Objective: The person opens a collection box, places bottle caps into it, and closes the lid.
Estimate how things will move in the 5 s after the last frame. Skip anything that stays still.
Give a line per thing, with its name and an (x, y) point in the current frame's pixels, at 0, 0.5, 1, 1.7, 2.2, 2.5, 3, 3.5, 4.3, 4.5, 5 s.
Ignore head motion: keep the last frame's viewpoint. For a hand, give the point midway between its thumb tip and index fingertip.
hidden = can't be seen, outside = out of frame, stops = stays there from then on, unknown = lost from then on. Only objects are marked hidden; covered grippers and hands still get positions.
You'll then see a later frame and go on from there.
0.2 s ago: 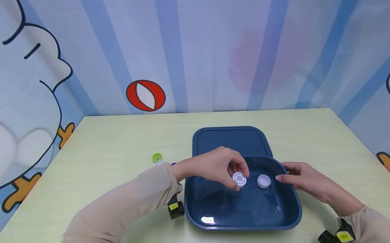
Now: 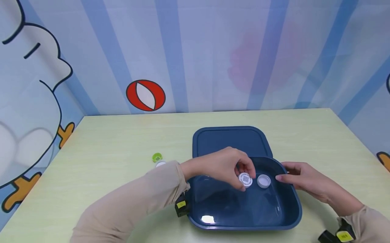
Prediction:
white patterned bottle cap: (245, 180) (257, 184) (269, 198) (270, 197) (271, 194) stops
left hand: (244, 178) (256, 183) (266, 196) (266, 194) (266, 189) (266, 189) (266, 183) (252, 173) (216, 164) (207, 163) (186, 165)

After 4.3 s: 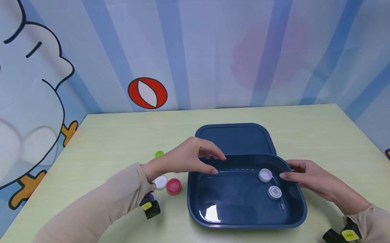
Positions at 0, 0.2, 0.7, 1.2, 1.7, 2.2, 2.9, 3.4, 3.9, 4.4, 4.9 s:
green bottle cap: (148, 187) (148, 187) (148, 187) (148, 187) (148, 187) (148, 187) (148, 187) (150, 186) (149, 181) (150, 177) (156, 175)
left hand: (218, 162) (209, 161) (188, 163) (166, 163) (158, 167) (151, 171) (152, 179) (155, 181) (155, 178) (157, 173) (161, 171)

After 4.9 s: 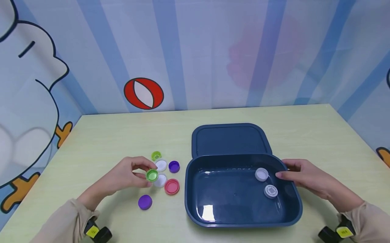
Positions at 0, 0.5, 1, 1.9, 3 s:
green bottle cap: (152, 175) (156, 171) (166, 171) (189, 171) (222, 178)
left hand: (157, 172) (161, 168) (170, 168) (192, 168) (222, 174)

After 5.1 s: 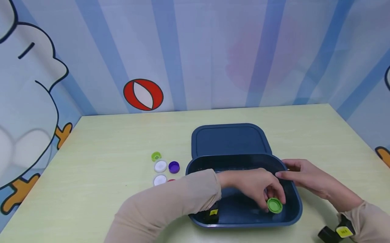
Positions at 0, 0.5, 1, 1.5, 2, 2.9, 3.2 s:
green bottle cap: (275, 205) (271, 213) stops
left hand: (269, 200) (266, 207) (265, 207) (268, 205) (266, 202) (242, 183) (228, 178)

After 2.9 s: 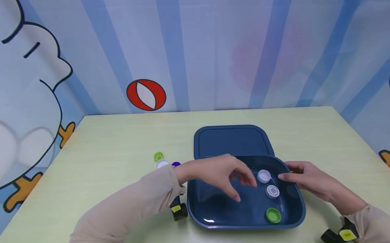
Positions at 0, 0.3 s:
left hand: (243, 187) (229, 182)

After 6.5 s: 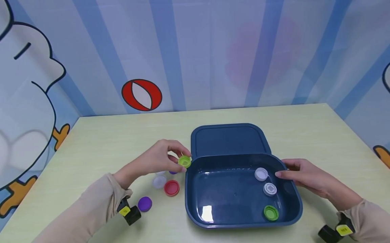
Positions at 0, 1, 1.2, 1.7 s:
lime green bottle cap: (185, 161) (202, 165) (206, 165) hidden
left hand: (188, 160) (204, 164) (208, 165) unknown

